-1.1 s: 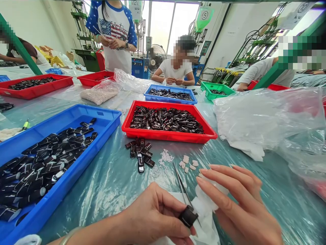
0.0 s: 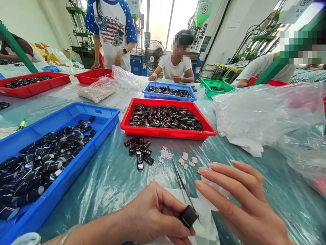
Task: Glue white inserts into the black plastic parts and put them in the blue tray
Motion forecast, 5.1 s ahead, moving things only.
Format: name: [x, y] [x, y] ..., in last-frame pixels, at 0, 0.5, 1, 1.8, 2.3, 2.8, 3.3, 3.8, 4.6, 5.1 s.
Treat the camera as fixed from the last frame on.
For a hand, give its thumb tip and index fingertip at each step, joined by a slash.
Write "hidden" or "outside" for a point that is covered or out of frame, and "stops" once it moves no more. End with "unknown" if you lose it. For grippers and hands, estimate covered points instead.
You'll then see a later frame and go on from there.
translucent white glue bottle: [209, 195] [210, 195] [211, 168] [214, 181] [212, 195] [216, 195] [223, 155] [222, 152] stops
black plastic part: [188, 216] [189, 217] [188, 219] [187, 217] [187, 217] [186, 216] [186, 220] [182, 203] [179, 195] [180, 196]
left hand: [192, 235]/[200, 234] [192, 235]/[200, 233] [192, 239]/[200, 228] [193, 236]/[197, 229] [190, 235]/[197, 232] [191, 234]/[198, 231] [190, 236]/[199, 227] [191, 219]/[193, 220] [175, 174]/[186, 197] [187, 194]/[189, 205]
right hand: [213, 187]/[196, 186] [216, 189]/[196, 186] [207, 167]/[203, 151] [219, 173]/[206, 162] [219, 191]/[198, 186] [215, 196]/[195, 191] [211, 156]/[214, 147] [212, 150]/[226, 141] [189, 167]/[184, 171] [191, 167]/[184, 170]

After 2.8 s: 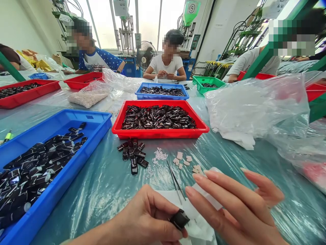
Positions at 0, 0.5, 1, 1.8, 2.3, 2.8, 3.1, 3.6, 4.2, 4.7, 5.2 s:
translucent white glue bottle: [205, 196] [213, 153] [214, 149] stops
black plastic part: [179, 220] [179, 223] [175, 206] [172, 198] [172, 198] [176, 199] [174, 199] [173, 200] [152, 171] [148, 166] [158, 179]
left hand: [184, 238]/[191, 234] [183, 241]/[191, 229] [183, 222]/[186, 223] [167, 177]/[180, 199] [179, 197]/[182, 207] [184, 208]/[187, 214] [180, 206]/[186, 213] [178, 207]/[183, 216] [153, 161]/[160, 172] [142, 152]/[155, 162] [151, 159]/[167, 177]
right hand: [205, 196]/[186, 193] [203, 154]/[206, 145] [205, 148]/[217, 138] [182, 167]/[179, 172] [185, 167]/[178, 170] [183, 193]/[177, 198] [183, 198]/[173, 199] [180, 197]/[169, 201] [174, 186]/[162, 183] [168, 176]/[156, 170] [168, 180]/[168, 190]

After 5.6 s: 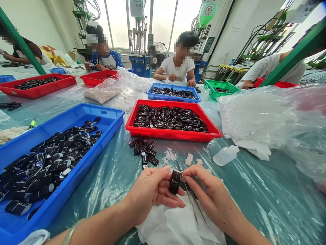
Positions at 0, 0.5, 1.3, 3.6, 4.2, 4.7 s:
black plastic part: [175, 182] [187, 198] [188, 207] [179, 182] [129, 146] hidden
small white insert: hidden [190, 195] [192, 204] hidden hidden hidden
left hand: [170, 165]/[185, 183] [194, 209]/[198, 211] [192, 216]/[198, 223] [177, 168]/[185, 186] [129, 151]/[131, 157] [100, 146]/[99, 142]
right hand: [187, 174]/[184, 182] [196, 186]/[196, 195] [194, 201]/[191, 200] unknown

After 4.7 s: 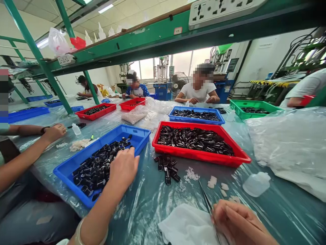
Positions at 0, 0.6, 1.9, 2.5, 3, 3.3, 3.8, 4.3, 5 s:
translucent white glue bottle: [256, 184] [256, 184] [256, 184] [256, 184] [256, 184] [256, 184] [257, 182] [234, 195] [229, 207]
black plastic part: hidden hidden [201, 208] [200, 207] [200, 205] [200, 202] [202, 206] [206, 211] [209, 219]
left hand: [137, 155]/[135, 153] [173, 172]/[178, 176] [202, 193]/[206, 216] [204, 198]/[206, 215] [203, 199]/[207, 214] [201, 191]/[206, 209] [207, 209]/[211, 212] [212, 223]/[216, 226] [213, 230]/[218, 235]
right hand: [222, 202]/[220, 226] [218, 204]/[217, 226] [206, 223]/[199, 195] [207, 219]/[199, 194] [209, 218]/[199, 190] [257, 181]/[277, 168] [241, 181]/[250, 175] [244, 195]/[226, 177] [236, 204]/[216, 193]

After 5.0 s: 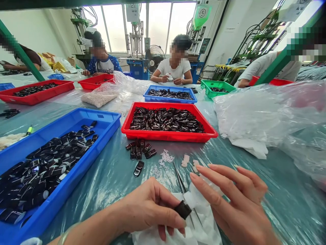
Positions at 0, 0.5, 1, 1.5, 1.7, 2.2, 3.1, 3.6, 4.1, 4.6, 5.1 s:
translucent white glue bottle: [204, 194] [202, 195] [203, 197] [203, 199] [202, 199] [203, 200] [202, 200] [202, 200] [202, 190] [225, 154] [222, 156]
black plastic part: [183, 210] [183, 211] [182, 211] [182, 213] [183, 212] [184, 215] [184, 215] [184, 215] [184, 213] [180, 204] [176, 197]
left hand: [187, 224]/[191, 226] [187, 224]/[193, 228] [186, 226]/[191, 227] [185, 225]/[191, 229] [187, 228]/[191, 231] [188, 229]/[193, 232] [186, 230]/[193, 232] [188, 229]/[193, 233] [188, 230]/[192, 230] [187, 224]/[191, 218] [182, 208]/[186, 207]
right hand: [209, 186]/[190, 178] [209, 188]/[192, 180] [211, 187]/[192, 184] [211, 189]/[192, 187] [211, 190]/[192, 188] [212, 193]/[192, 187] [209, 187]/[193, 187] [209, 187]/[192, 188] [213, 179]/[194, 174] [212, 154]/[216, 151] [220, 153]/[236, 144]

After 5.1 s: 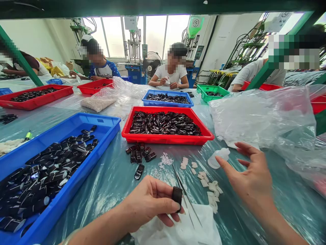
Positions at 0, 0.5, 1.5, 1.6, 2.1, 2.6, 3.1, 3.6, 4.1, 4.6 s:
black plastic part: [176, 199] [177, 199] [181, 205] [181, 206] [180, 207] [179, 208] [177, 202] [176, 196] [177, 201] [177, 201]
small white insert: hidden hidden [185, 190] [184, 196] [184, 200] [182, 201] [180, 197] [179, 189] [179, 195] [180, 196]
left hand: [182, 208]/[186, 208] [183, 207]/[189, 206] [186, 219]/[189, 219] [186, 220]/[190, 220] [183, 219]/[185, 225] [179, 217]/[175, 225] [179, 213]/[180, 222] [178, 208]/[181, 215] [178, 212]/[176, 221] [179, 212]/[177, 221]
right hand: [216, 155]/[231, 146] [195, 169]/[190, 171] [189, 191]/[188, 197] [189, 197]/[187, 203] [189, 202]/[185, 208] [188, 204]/[181, 213] [185, 204]/[174, 201] [184, 186]/[176, 190] [171, 169]/[166, 173] [176, 174]/[174, 182]

